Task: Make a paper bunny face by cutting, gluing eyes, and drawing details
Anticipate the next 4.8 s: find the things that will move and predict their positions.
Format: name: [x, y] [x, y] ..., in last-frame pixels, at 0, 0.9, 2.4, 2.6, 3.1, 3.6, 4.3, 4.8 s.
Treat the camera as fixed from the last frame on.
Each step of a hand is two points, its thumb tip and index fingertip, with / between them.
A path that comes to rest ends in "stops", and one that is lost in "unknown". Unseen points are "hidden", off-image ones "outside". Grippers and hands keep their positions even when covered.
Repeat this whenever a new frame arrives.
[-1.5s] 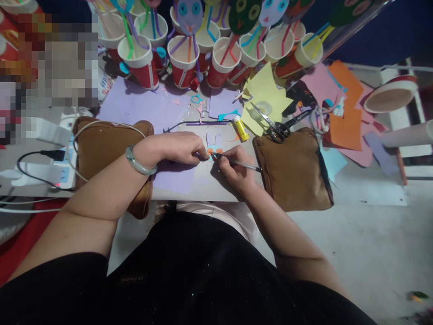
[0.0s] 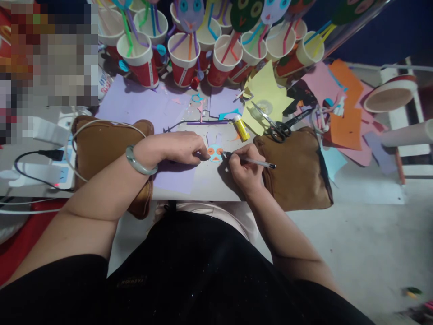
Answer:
black-tipped pen: [249, 160] [259, 157] [245, 164] stops
right hand: [233, 153]/[235, 158] [242, 149]/[243, 154] [229, 160]/[231, 163] stops

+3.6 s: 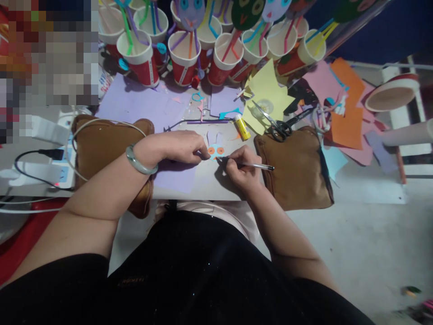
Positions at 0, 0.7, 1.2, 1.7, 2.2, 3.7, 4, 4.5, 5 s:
black-tipped pen: [246, 163] [246, 163] [247, 162] [261, 163] [294, 160] [257, 172] [258, 172] [296, 165] [249, 176]
left hand: [195, 160]/[198, 167] [195, 160]/[198, 167] [195, 160]/[200, 167] [196, 160]/[204, 165] [200, 145]/[207, 146] [196, 159]/[206, 160] [197, 159]/[206, 160] [201, 143]/[204, 143] [199, 132]/[199, 135]
right hand: [228, 159]/[232, 162] [228, 159]/[232, 162] [229, 158]/[233, 162] [238, 152]/[242, 156] [272, 134]/[269, 139] [229, 157]/[233, 160] [228, 157]/[233, 160] [278, 138]/[269, 133] [228, 160]/[226, 156]

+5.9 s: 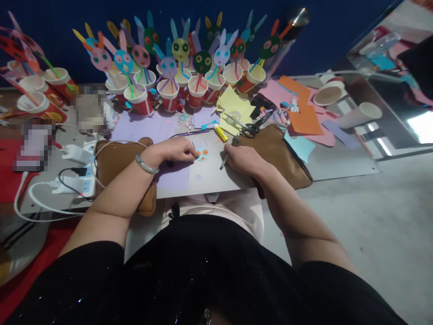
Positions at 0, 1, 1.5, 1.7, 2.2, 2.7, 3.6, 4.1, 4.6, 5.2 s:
left hand: [194, 158]/[187, 163] [192, 157]/[186, 160] [193, 151]/[189, 154] [192, 152]/[190, 154] [184, 137]/[187, 137] [167, 97]/[163, 98] [186, 125]/[183, 121] [197, 153]/[196, 144] [183, 138]/[187, 134] [179, 153]/[184, 151]
right hand: [230, 156]/[226, 152] [220, 162]/[219, 160] [199, 175]/[200, 175] [204, 168]/[204, 170] [218, 154]/[216, 152] [231, 150]/[230, 154] [207, 161]/[209, 160] [214, 160]/[214, 159] [189, 198]/[187, 188] [184, 192]/[183, 187]

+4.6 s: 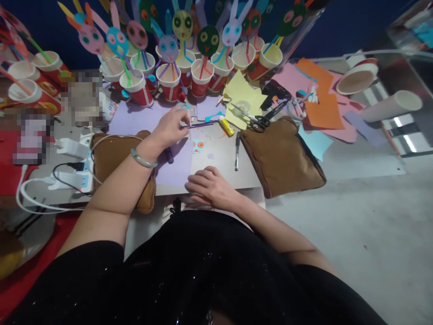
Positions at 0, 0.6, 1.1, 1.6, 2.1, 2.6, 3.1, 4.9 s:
rectangular lilac paper sheet: [174, 162] [173, 165] [152, 157] [153, 157] [173, 163] [173, 163] [173, 163] hidden
left hand: [185, 131]/[189, 127] [180, 148]/[186, 145] [158, 136]/[159, 140] [165, 134]/[156, 135] [171, 142]/[181, 141] [163, 128]/[169, 124] [154, 140]/[163, 126] unknown
right hand: [190, 196]/[188, 185] [185, 191]/[183, 185] [190, 187]/[188, 186] [183, 179]/[183, 163] [186, 178]/[184, 159] [184, 182]/[183, 164] [179, 189]/[180, 169] [219, 126]/[223, 128]

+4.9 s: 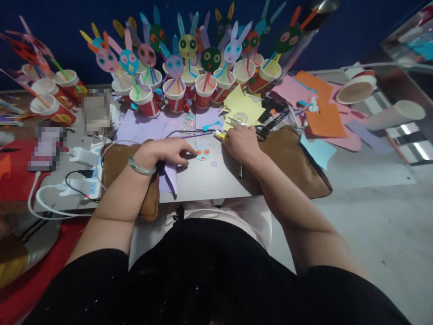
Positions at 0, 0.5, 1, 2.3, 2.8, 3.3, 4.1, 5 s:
yellow glue stick: [222, 136] [233, 124] hidden [227, 139] stops
lilac paper with curved cutouts: [207, 118] [207, 118] [207, 118] [207, 118] [207, 118] [206, 116] [281, 62] [183, 107]
small blue paper scrap: [211, 126] [211, 126] [211, 126] [227, 102] [218, 113] [241, 101] [304, 66] [194, 137]
yellow paper offcut: [242, 107] [242, 107] [242, 107] [229, 98] [236, 106] stops
right hand: [222, 136]/[225, 137] [229, 120]/[234, 126] [216, 139]/[214, 135] [216, 109]/[226, 109] [209, 115]/[216, 117] [211, 118]/[214, 120] [296, 68]/[295, 82] [194, 133]/[196, 140]

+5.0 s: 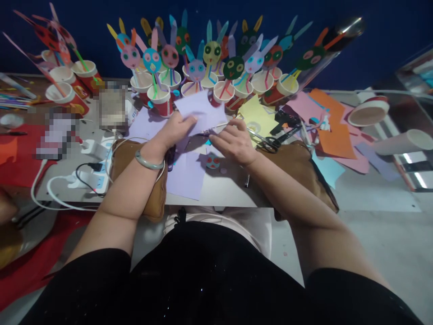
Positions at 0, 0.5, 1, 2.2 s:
blue paper bunny face with orange eyes: [213, 162] [213, 162] [213, 162] [226, 160]
lilac paper with curved cutouts: [201, 111] hidden hidden [193, 102]
right hand: [209, 138]/[208, 145] [219, 153]/[217, 145] [183, 214]/[179, 184] [224, 169]/[228, 173]

